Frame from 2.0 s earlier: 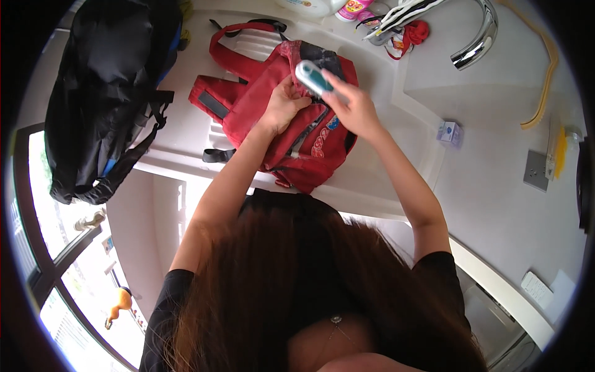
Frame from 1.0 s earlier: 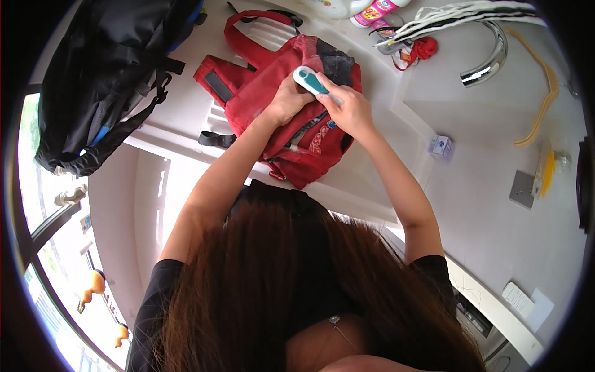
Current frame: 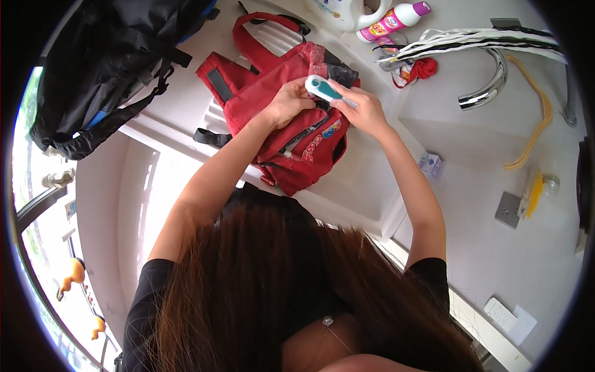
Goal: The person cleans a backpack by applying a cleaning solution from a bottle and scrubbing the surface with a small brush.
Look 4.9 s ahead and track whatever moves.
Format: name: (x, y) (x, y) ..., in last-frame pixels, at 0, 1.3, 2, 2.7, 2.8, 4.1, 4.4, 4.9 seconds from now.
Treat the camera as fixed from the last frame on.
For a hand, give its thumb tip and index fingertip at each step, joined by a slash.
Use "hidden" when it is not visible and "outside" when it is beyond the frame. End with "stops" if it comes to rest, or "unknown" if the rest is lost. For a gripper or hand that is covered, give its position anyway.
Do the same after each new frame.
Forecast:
red backpack: (286, 116) (288, 119) (290, 118) (289, 117) (289, 119) (288, 126) (293, 128) (294, 131)
white and teal scrub brush: (327, 90) (323, 92) (334, 96) (321, 74) (327, 78) (326, 66) (311, 95) (321, 90)
left hand: (314, 106)/(321, 84) (313, 105)/(320, 85) (314, 103)/(320, 79) (310, 79)/(309, 71) (309, 83)/(311, 75) (312, 47)/(323, 80) (309, 62)/(318, 73) (299, 63)/(319, 69)
right hand: (334, 102)/(330, 81) (330, 102)/(324, 81) (341, 108)/(341, 87) (320, 87)/(327, 71) (328, 89)/(332, 74) (327, 90)/(331, 84) (314, 109)/(324, 106) (323, 105)/(330, 84)

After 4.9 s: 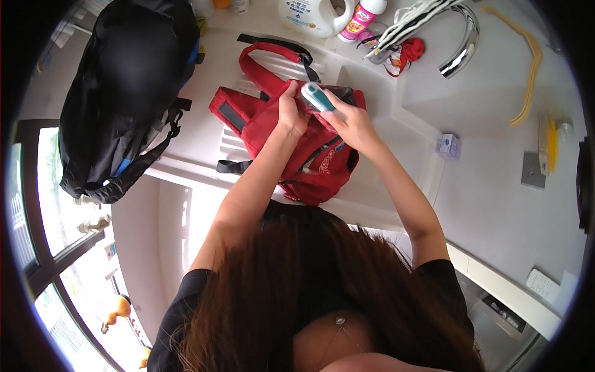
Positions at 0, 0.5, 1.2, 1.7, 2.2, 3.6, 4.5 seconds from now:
white and teal scrub brush: (320, 100) (330, 89) (298, 96) (339, 84) (271, 102) (313, 96) (321, 74)
left hand: (295, 80)/(314, 81) (297, 81)/(310, 87) (286, 85)/(304, 86) (290, 81)/(301, 96) (288, 88)/(304, 92) (324, 106)/(323, 92) (320, 108)/(319, 84)
right hand: (325, 114)/(327, 92) (337, 100)/(330, 80) (310, 104)/(295, 85) (347, 96)/(338, 75) (288, 106)/(269, 92) (323, 104)/(315, 84) (320, 82)/(326, 72)

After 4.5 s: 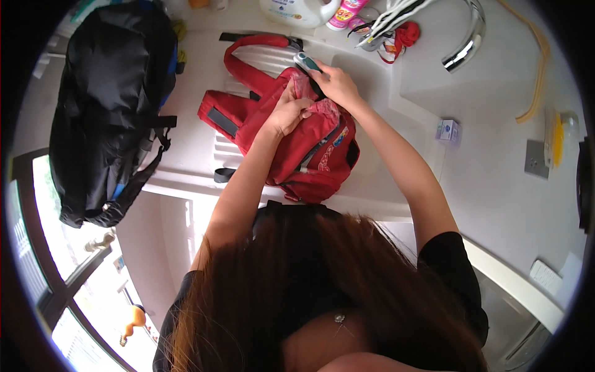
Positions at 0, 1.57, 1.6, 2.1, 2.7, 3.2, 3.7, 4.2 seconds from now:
red backpack: (299, 135) (298, 135) (297, 135) (302, 134) (294, 130) (284, 126) (286, 127) (291, 123)
white and teal scrub brush: (310, 65) (313, 77) (311, 86) (315, 64) (321, 76) (290, 72) (279, 100) (298, 66)
left hand: (312, 102)/(309, 77) (300, 103)/(303, 97) (299, 104)/(302, 98) (299, 101)/(304, 93) (294, 79)/(291, 81) (266, 93)/(270, 93) (278, 110)/(282, 98) (287, 101)/(288, 89)
right hand: (310, 74)/(315, 62) (318, 86)/(319, 70) (317, 95)/(317, 77) (312, 76)/(318, 64) (310, 91)/(316, 82) (284, 86)/(302, 69) (279, 114)/(287, 91) (293, 73)/(305, 59)

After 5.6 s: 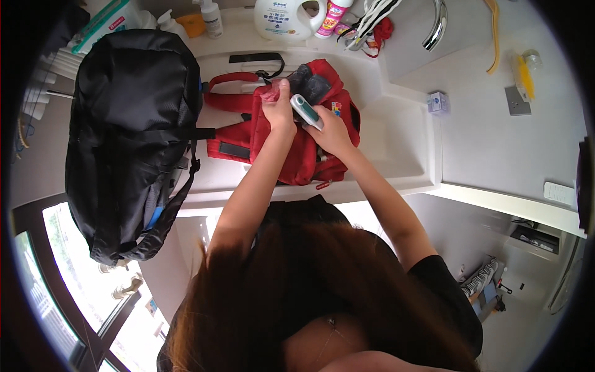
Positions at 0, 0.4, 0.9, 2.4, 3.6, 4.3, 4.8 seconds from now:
red backpack: (305, 128) (300, 127) (306, 127) (303, 128) (292, 124) stops
white and teal scrub brush: (308, 113) (286, 84) (323, 62) (326, 70) (326, 116) (286, 150) (264, 69)
left hand: (279, 79)/(283, 88) (263, 86)/(281, 94) (268, 90)/(284, 107) (263, 90)/(274, 98) (274, 105)/(279, 104) (254, 90)/(274, 96) (252, 97)/(274, 93)
right hand: (306, 126)/(311, 111) (294, 93)/(293, 77) (320, 67)/(322, 55) (321, 77)/(326, 67) (319, 122)/(322, 119) (289, 163)/(287, 135) (261, 82)/(266, 64)

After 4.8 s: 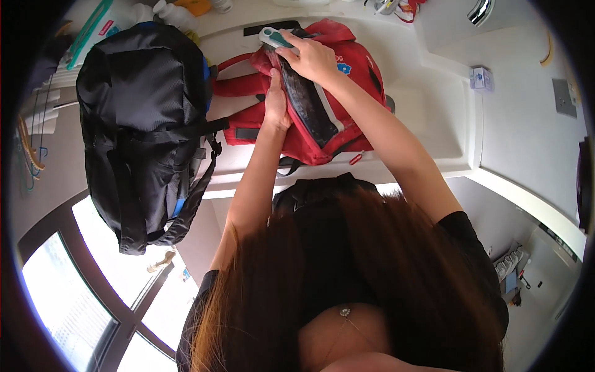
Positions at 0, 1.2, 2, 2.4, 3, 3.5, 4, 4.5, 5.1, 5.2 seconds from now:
red backpack: (316, 98) (313, 85) (372, 116) (375, 106) (360, 97) (344, 45) (323, 95) (331, 73) (311, 105) (308, 112)
white and teal scrub brush: (280, 40) (382, 102) (512, 64) (436, 2) (357, 32) outside (393, 107) outside (319, 51) (325, 47)
left hand: (270, 71)/(295, 64) (360, 122)/(356, 103) (305, 86)/(307, 63) (363, 29)/(327, 13) (293, 136)/(314, 120) outside (346, 110)/(350, 102) (338, 16)/(355, 2) (324, 113)/(323, 107) (317, 97)/(317, 98)
right hand: (278, 54)/(281, 35) (372, 101)/(371, 102) (476, 66)/(484, 68) (398, 14)/(392, 14) (337, 67)/(338, 47) (413, 7)/(415, 20) (374, 106)/(379, 109) outside (318, 69)/(324, 55) (317, 72)/(331, 57)

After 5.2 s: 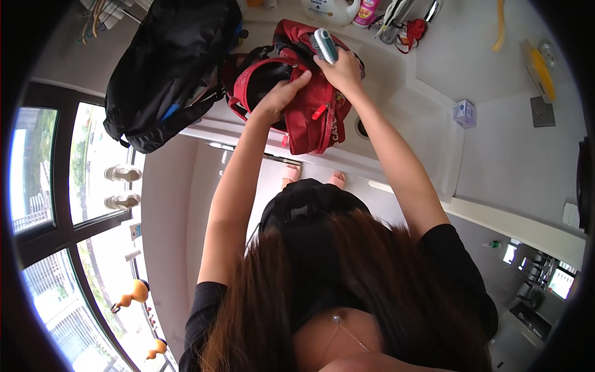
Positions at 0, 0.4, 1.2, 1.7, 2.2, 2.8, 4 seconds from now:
red backpack: (297, 91) (299, 90) (303, 99) (309, 97) (303, 88) (300, 76) (312, 95)
white and teal scrub brush: (326, 47) (352, 85) (313, 80) (332, 125) (368, 86) (363, 49) (330, 97)
left hand: (306, 75)/(308, 84) (305, 77)/(326, 77) (305, 85)/(320, 80) (311, 81)/(331, 83) (306, 70)/(329, 69) (296, 72)/(309, 81) (320, 90)/(330, 90)
right hand: (314, 62)/(329, 58) (335, 95)/(354, 77) (314, 90)/(315, 73) (333, 131)/(333, 114) (350, 89)/(363, 86) (350, 57)/(358, 46) (329, 106)/(336, 91)

